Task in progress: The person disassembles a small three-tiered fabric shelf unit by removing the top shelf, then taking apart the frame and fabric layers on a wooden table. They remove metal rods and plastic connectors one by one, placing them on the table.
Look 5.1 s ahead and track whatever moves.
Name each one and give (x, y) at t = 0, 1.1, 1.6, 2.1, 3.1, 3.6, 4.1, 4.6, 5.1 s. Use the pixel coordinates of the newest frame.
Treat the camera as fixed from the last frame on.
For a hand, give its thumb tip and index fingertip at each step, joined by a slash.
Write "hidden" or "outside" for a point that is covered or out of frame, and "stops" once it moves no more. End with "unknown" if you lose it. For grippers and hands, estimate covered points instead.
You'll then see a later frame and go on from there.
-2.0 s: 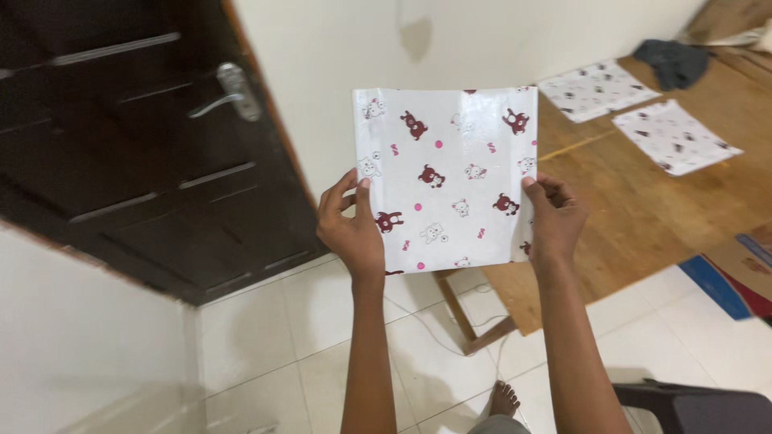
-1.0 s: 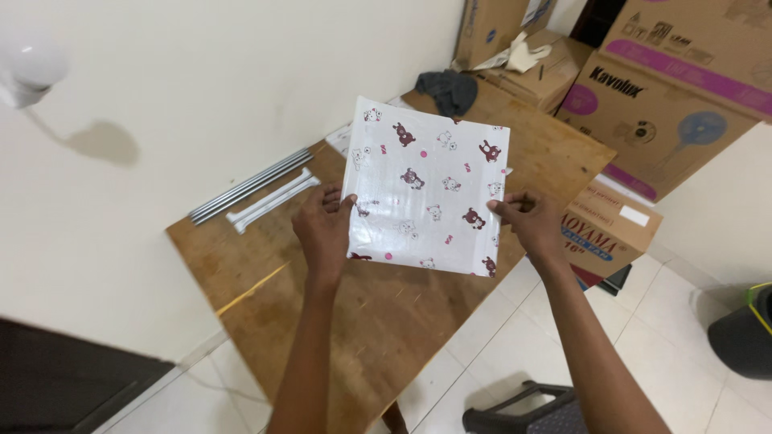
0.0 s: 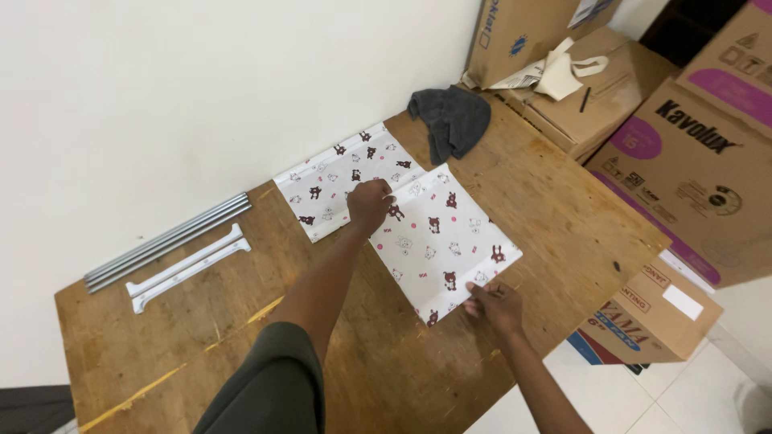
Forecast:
white bear-print fabric panel: (439, 245) (436, 241) (424, 245) (390, 280) hidden hidden hidden hidden hidden
left hand: (394, 199)/(388, 196) (387, 215)/(377, 210) (372, 236)/(360, 221) (208, 265)/(147, 249) unknown
right hand: (471, 285)/(480, 292) (463, 275)/(464, 286) (461, 269)/(463, 287) (306, 209)/(308, 156) outside unknown

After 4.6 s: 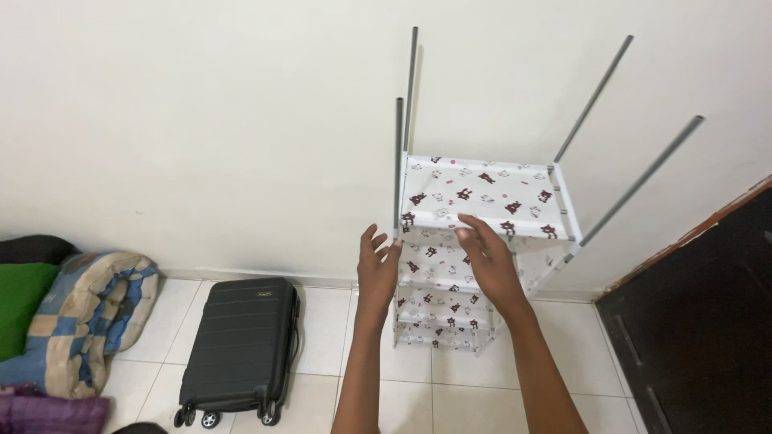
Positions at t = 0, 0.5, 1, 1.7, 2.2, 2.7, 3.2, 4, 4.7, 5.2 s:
gray metal rod: (398, 164) (416, 156) (415, 162) (417, 163) (410, 166) (456, 115) (545, 225) outside outside outside
left hand: (398, 241)/(375, 224) (409, 225)/(411, 216) (401, 227)/(400, 207) (409, 233)/(403, 227) (406, 231)/(404, 227) (407, 231)/(402, 210) (456, 239)/(466, 228) outside outside outside
right hand: (462, 234)/(459, 219) (399, 183)/(391, 189) (391, 173)/(399, 205) (391, 179)/(406, 199) (388, 168)/(399, 196) (428, 123)/(447, 154) (558, 214)/(542, 208) outside outside outside

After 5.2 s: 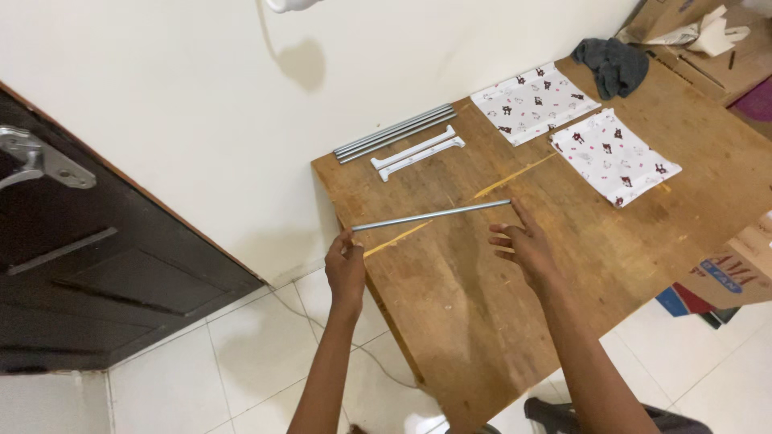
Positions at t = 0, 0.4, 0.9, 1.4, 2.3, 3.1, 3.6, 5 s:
gray metal rod: (432, 215) (452, 168) (446, 159) (448, 151) (441, 151) (431, 146) (445, 135) (445, 135)
left hand: (357, 247)/(349, 233) (395, 211)/(384, 200) (401, 199)/(387, 194) (399, 193)/(382, 186) (403, 183)/(398, 182) (404, 186)/(398, 186) (403, 144)/(379, 135) outside
right hand: (506, 228)/(514, 201) (506, 176)/(506, 157) (492, 162)/(491, 147) (497, 157)/(498, 136) (454, 156)/(447, 154) (442, 157)/(434, 152) (459, 122)/(459, 108) outside

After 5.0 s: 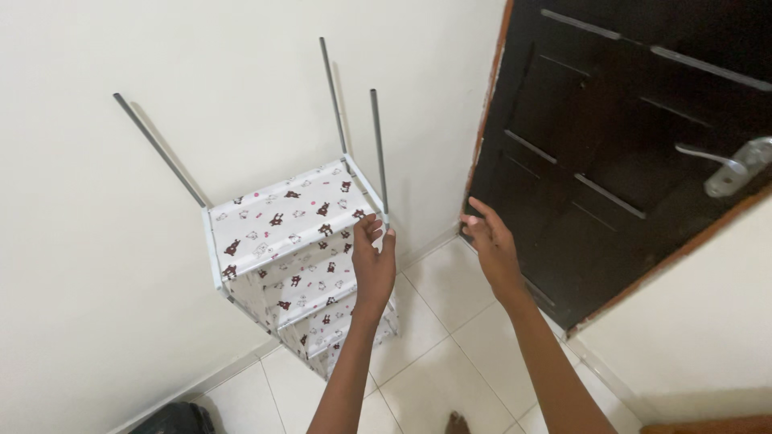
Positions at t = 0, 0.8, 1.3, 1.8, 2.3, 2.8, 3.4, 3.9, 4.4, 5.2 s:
gray metal rod: (380, 152) (377, 135) (371, 133) (409, 81) (405, 154) (521, 228) outside outside outside outside
left hand: (390, 231)/(375, 216) (386, 211)/(386, 198) (386, 213)/(385, 200) (374, 183)/(376, 178) (350, 165)/(343, 163) (443, 198)/(441, 201) (764, 393)/(765, 381) outside outside outside
right hand: (474, 217)/(470, 200) (361, 156)/(379, 176) (360, 149)/(374, 171) (389, 86)/(404, 118) (501, 156)/(507, 155) (643, 300)/(649, 298) outside outside outside outside

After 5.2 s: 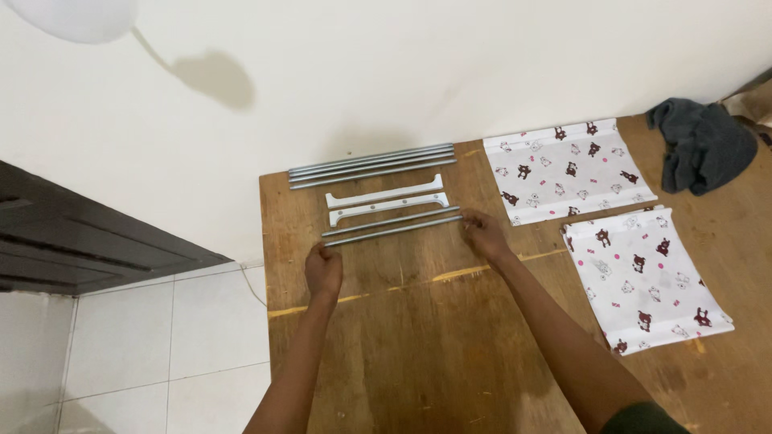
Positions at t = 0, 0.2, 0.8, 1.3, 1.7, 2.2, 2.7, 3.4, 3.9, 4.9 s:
left hand: (332, 255)/(325, 246) (328, 248)/(315, 236) (333, 246)/(331, 240) (329, 247)/(326, 241) (338, 247)/(333, 239) (333, 243)/(317, 233) (352, 253)/(334, 236) (287, 278)/(220, 239) outside outside
right hand: (468, 228)/(461, 218) (469, 225)/(463, 214) (468, 228)/(465, 223) (467, 228)/(464, 221) (466, 229)/(463, 218) (468, 226)/(467, 220) (465, 233)/(467, 219) (379, 242)/(418, 190) outside outside

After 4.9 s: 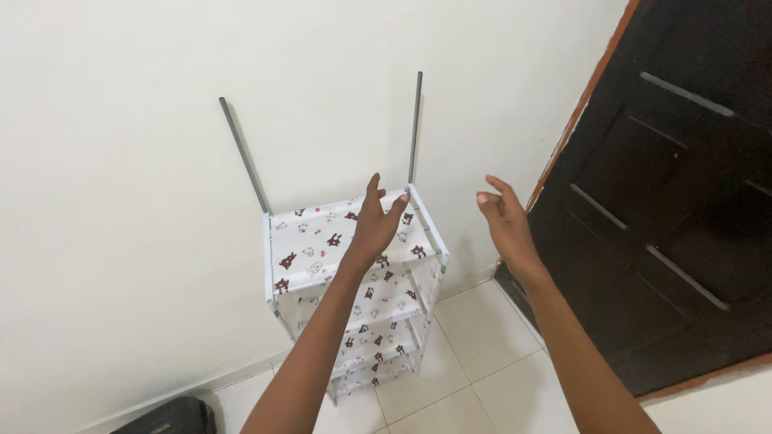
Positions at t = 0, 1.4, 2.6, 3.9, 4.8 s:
gray metal rod: (415, 128) (403, 106) (457, 110) outside outside
left hand: (406, 196)/(375, 175) (410, 185)/(403, 178) (400, 140)/(406, 145) (757, 386)/(749, 386) outside
right hand: (481, 198)/(488, 178) (393, 127)/(402, 143) (476, 116)/(462, 122) outside outside

